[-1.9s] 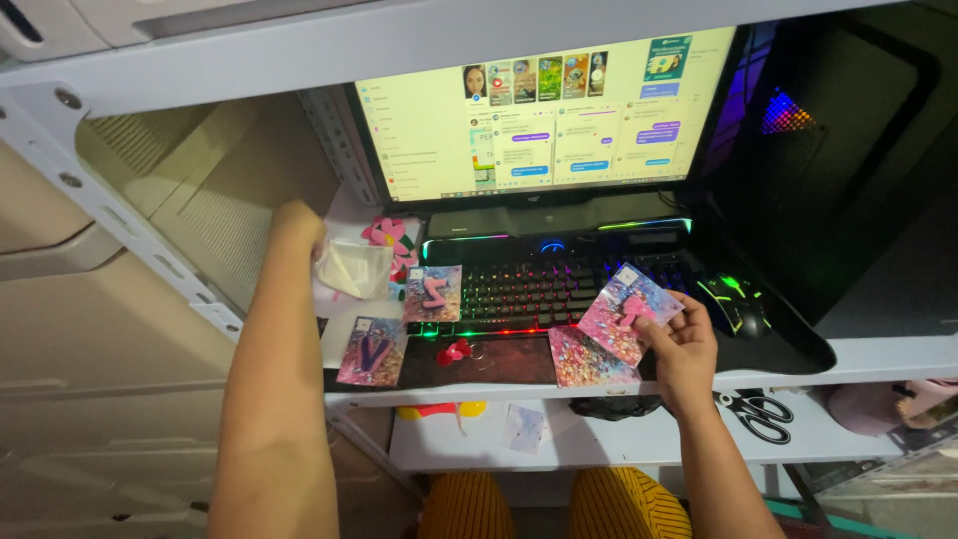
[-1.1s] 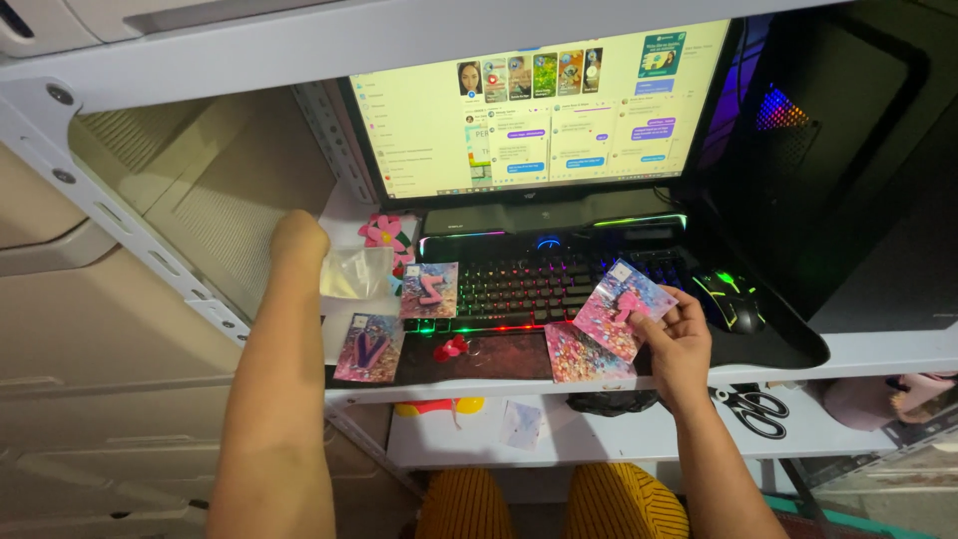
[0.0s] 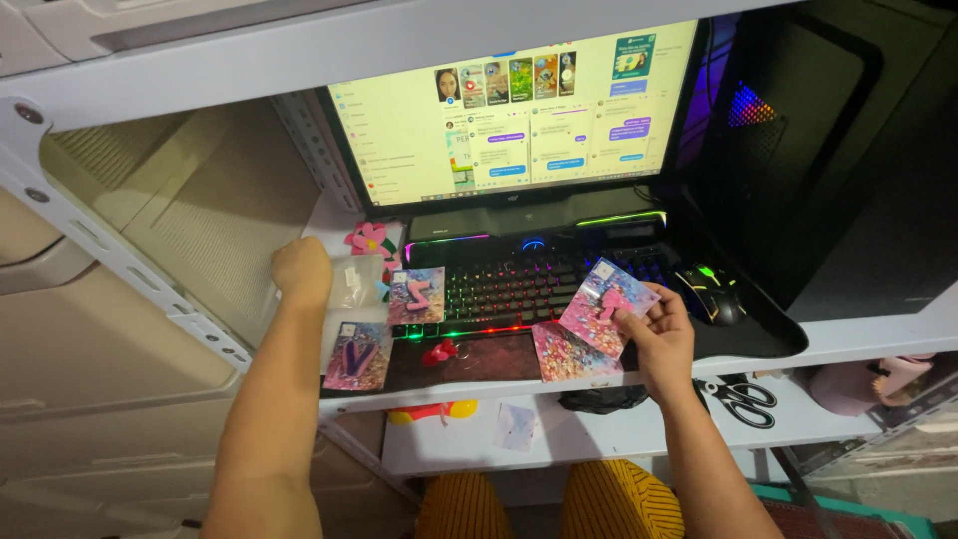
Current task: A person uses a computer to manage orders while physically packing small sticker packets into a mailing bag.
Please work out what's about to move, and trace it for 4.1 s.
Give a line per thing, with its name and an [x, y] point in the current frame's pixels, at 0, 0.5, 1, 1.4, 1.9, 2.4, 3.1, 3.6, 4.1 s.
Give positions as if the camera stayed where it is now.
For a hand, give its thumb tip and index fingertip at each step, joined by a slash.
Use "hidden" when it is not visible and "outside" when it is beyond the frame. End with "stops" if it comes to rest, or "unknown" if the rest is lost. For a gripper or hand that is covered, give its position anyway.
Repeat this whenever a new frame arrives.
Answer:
clear plastic sleeve: hidden hidden hidden hidden [288, 244] [304, 180] [366, 256] [326, 217] [334, 256]
left hand: [308, 261]/[312, 266] [297, 244]/[293, 250] [291, 240]/[291, 243] [287, 243]/[284, 240] [268, 219]/[265, 211] [296, 182]/[289, 173] [361, 225]/[364, 220] [282, 205]/[277, 209] [295, 227]/[299, 229]

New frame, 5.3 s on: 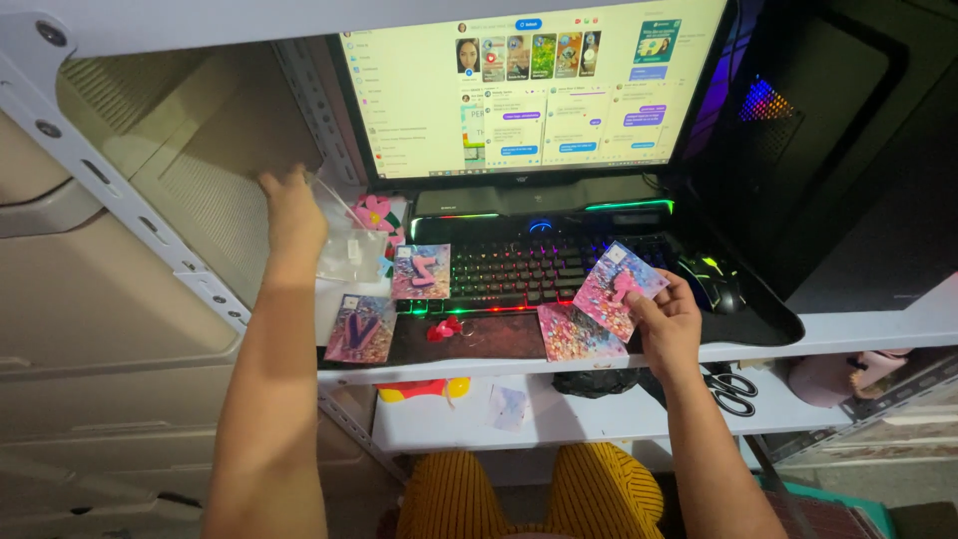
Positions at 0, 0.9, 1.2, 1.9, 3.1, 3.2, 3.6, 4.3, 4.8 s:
glitter-print card with pink bow keychain: [620, 289] [622, 288] [623, 287] [665, 294] [647, 342] [649, 345] [669, 348] [669, 349] [615, 361]
clear plastic sleeve: [332, 207] [330, 178] [372, 201] [536, 319] [528, 401] [530, 403] [539, 424] [563, 394] [555, 479]
left hand: [305, 217]/[295, 179] [299, 172]/[299, 161] [350, 194]/[354, 177] [525, 328]/[500, 271] [537, 389]/[538, 347] [539, 391]/[540, 375] [503, 449]/[540, 373] [534, 383]/[537, 394] [569, 429]/[562, 453]
right hand: [630, 296]/[655, 272] [630, 294]/[656, 269] [633, 293]/[657, 269] [683, 310]/[714, 285] [667, 357]/[709, 321] [670, 360]/[711, 323] [689, 365]/[730, 329] [689, 363]/[728, 330] [626, 368]/[641, 324]

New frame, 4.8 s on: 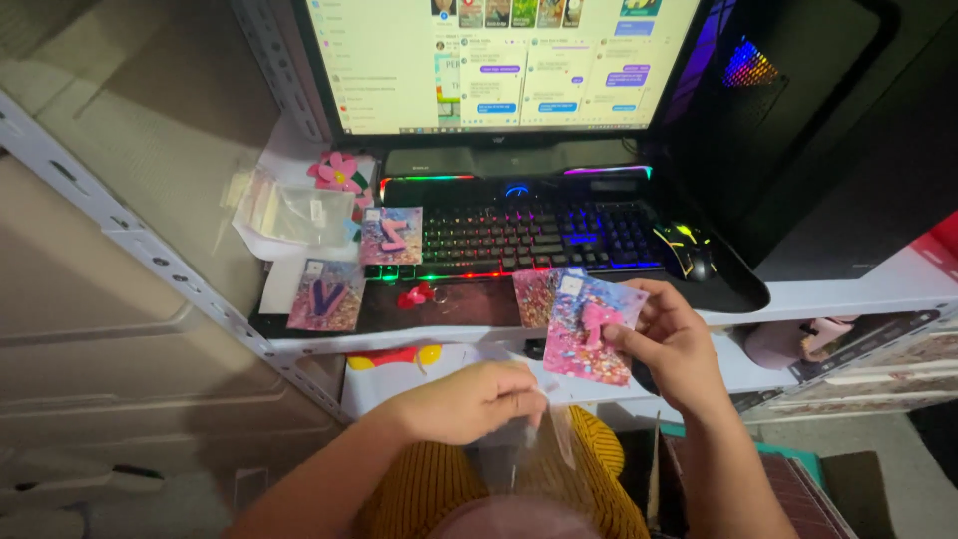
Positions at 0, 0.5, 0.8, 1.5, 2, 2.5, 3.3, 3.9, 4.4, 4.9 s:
glitter-print card with pink bow keychain: [593, 328] [575, 366] [561, 374] [528, 383] [519, 394] [502, 385] [493, 377] [495, 382] [496, 393] [498, 400]
clear plastic sleeve: [531, 446] [524, 450] [513, 444] [518, 445] [512, 452] [507, 449] [510, 446] [505, 442] [502, 449] [501, 453]
left hand: [547, 397]/[539, 420] [556, 411]/[529, 420] [549, 385]/[518, 393] [526, 389]/[491, 398] [496, 421]/[488, 425] [499, 411]/[492, 413] [505, 405]/[490, 410] [495, 395]/[483, 404] [492, 404]/[481, 407] [493, 409]/[484, 410]
right hand: [603, 335]/[620, 291] [584, 366]/[580, 318] [570, 373]/[564, 323] [535, 378]/[531, 342] [524, 389]/[522, 354] [509, 380]/[510, 349] [500, 368]/[508, 352] [501, 378]/[508, 362] [508, 388]/[503, 359] [506, 395]/[507, 373]

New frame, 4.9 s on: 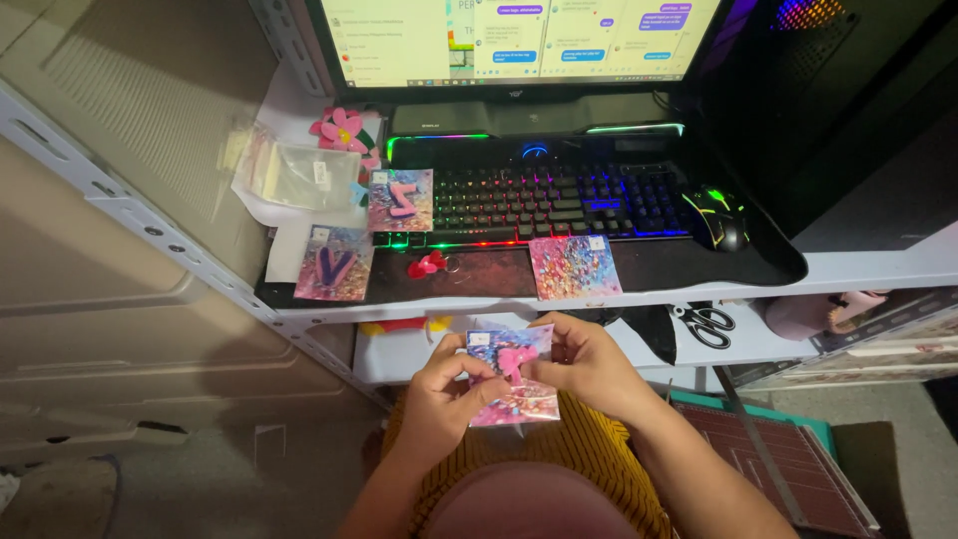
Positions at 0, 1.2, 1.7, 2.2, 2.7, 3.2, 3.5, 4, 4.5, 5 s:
glitter-print card with pink bow keychain: [512, 376] [532, 375] [548, 395] [533, 392] [510, 370] [506, 389] [515, 390] [511, 383] [518, 398] [518, 402]
clear plastic sleeve: [515, 430] [528, 438] [542, 446] [516, 443] [509, 391] [500, 417] [498, 436] [493, 424] [494, 432] [496, 442]
left hand: [507, 385]/[497, 386] [523, 375]/[501, 385] [536, 387]/[518, 388] [512, 347]/[512, 355] [533, 348]/[556, 334] [497, 348]/[512, 350] [416, 354]/[500, 362] [504, 360]/[503, 366] [511, 367]/[522, 366] [513, 362]/[518, 372]
right hand: [520, 370]/[521, 347] [576, 392]/[579, 387] [593, 388]/[592, 380] [612, 367]/[577, 333] [547, 371]/[562, 360] [537, 391]/[564, 380] [539, 389]/[567, 385] [527, 370]/[531, 368] [546, 410]/[532, 402] [537, 391]/[535, 381]

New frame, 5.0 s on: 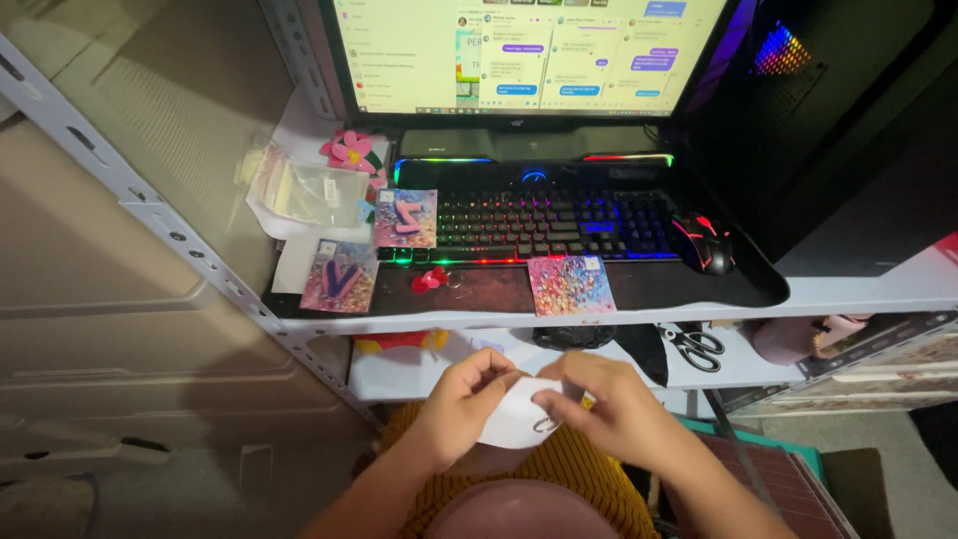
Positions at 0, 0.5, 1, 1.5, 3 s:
glitter-print card with pink bow keychain: [521, 412] [520, 431] [524, 404] [526, 419] [543, 395]
clear plastic sleeve: [498, 452] [489, 467] [470, 435] [482, 478] [526, 436]
left hand: [516, 374]/[520, 384] [512, 374]/[515, 387] [499, 364]/[529, 366] [511, 440]/[519, 366] [543, 430]/[546, 395]
right hand: [540, 400]/[538, 391] [546, 390]/[535, 393] [547, 381]/[553, 379] [540, 388]/[540, 389] [571, 394]/[564, 369]

